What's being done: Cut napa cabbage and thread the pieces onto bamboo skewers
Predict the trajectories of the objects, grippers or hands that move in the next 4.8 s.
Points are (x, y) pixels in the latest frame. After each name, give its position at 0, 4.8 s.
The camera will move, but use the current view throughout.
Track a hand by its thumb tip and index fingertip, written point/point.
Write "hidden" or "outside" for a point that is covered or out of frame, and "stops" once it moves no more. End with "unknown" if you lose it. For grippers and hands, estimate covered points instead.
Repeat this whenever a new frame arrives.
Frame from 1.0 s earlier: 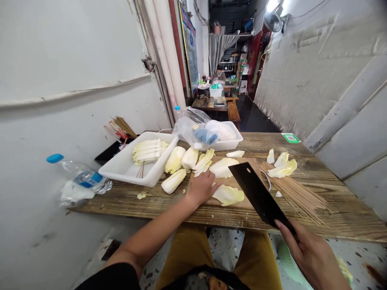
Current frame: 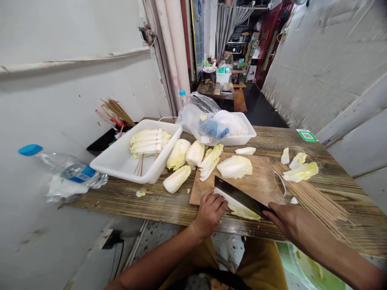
broad cabbage leaf: (235, 167) (247, 180)
left hand: (224, 210)/(230, 203) (235, 181)/(237, 181)

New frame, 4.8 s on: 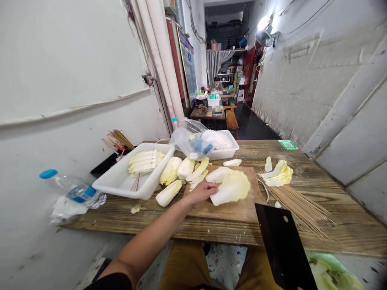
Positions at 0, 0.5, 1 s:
black cleaver: hidden (241, 206) (229, 204)
broad cabbage leaf: (231, 187) (226, 214) (227, 215)
left hand: (217, 188)/(221, 188) (215, 217)/(221, 211) (218, 216)/(223, 211)

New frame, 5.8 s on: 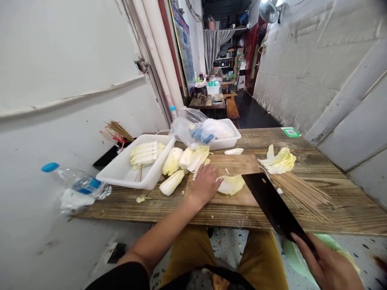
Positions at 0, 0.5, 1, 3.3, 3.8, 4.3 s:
black cleaver: (268, 203) (226, 179) (232, 184) hidden hidden (256, 171)
pale cabbage leaf: (230, 184) (229, 189) (230, 192) hidden hidden hidden
narrow cabbage strip: hidden hidden hidden (239, 188) (234, 186) (230, 175)
left hand: (224, 182)/(222, 177) (220, 197)/(225, 192) (220, 197)/(225, 192) (277, 157)/(278, 157) (221, 187)/(234, 177) (213, 181)/(214, 181)
right hand: (298, 242)/(295, 236) (248, 186)/(256, 191) (249, 189)/(257, 194) unknown

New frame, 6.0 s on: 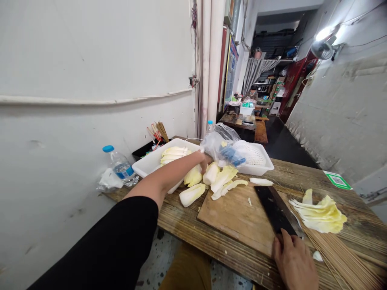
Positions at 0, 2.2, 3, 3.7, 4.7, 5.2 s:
black cleaver: (276, 209) (288, 218) stops
large napa cabbage head: (193, 174) (215, 194) (288, 241) (246, 243) (219, 212) (256, 228)
right hand: (279, 238)/(284, 229) (220, 177)/(224, 163) (307, 277)/(319, 235) (260, 273)/(270, 223) (278, 191)/(275, 190) (255, 246)/(256, 227)

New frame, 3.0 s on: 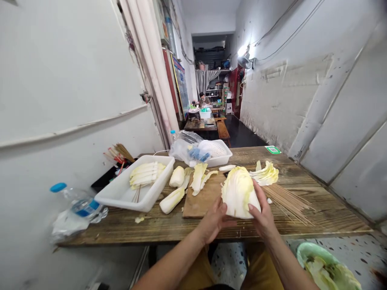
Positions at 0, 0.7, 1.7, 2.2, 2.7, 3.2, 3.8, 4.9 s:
large napa cabbage head: (240, 193) (216, 209) (195, 201) (223, 197) (248, 200) (225, 195) (225, 202) (233, 200)
outer cabbage leaf: hidden hidden (228, 174) (228, 179) (229, 184) hidden hidden (221, 178)
left hand: (227, 208)/(228, 192) (204, 202)/(218, 198) (185, 193)/(199, 195) (220, 193)/(223, 192) (232, 177)/(225, 173) (218, 187)/(231, 191) (219, 192)/(230, 199) (227, 192)/(225, 189)
right hand: (247, 204)/(253, 181) (224, 217)/(226, 186) (231, 167)/(230, 168) (222, 207)/(223, 196) (253, 203)/(249, 201) (235, 212)/(237, 191) (239, 217)/(228, 201) (226, 210)/(229, 198)

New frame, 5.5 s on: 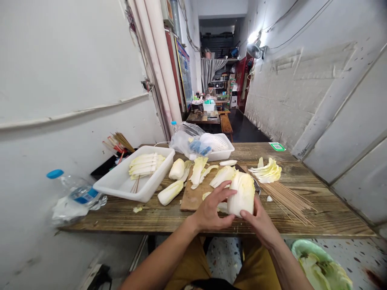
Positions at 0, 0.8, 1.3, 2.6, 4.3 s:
large napa cabbage head: (241, 194) (243, 203) (257, 195) (204, 199) (208, 199)
pale cabbage leaf: hidden (221, 186) (226, 179) hidden hidden
left hand: (232, 217)/(238, 192) (215, 190)/(222, 179) (222, 181)/(211, 166) (195, 189)/(215, 192) (206, 194)/(209, 187)
right hand: (240, 208)/(243, 190) (249, 204)/(243, 195) (272, 197)/(248, 190) (232, 181)/(241, 166) (224, 193)/(228, 182)

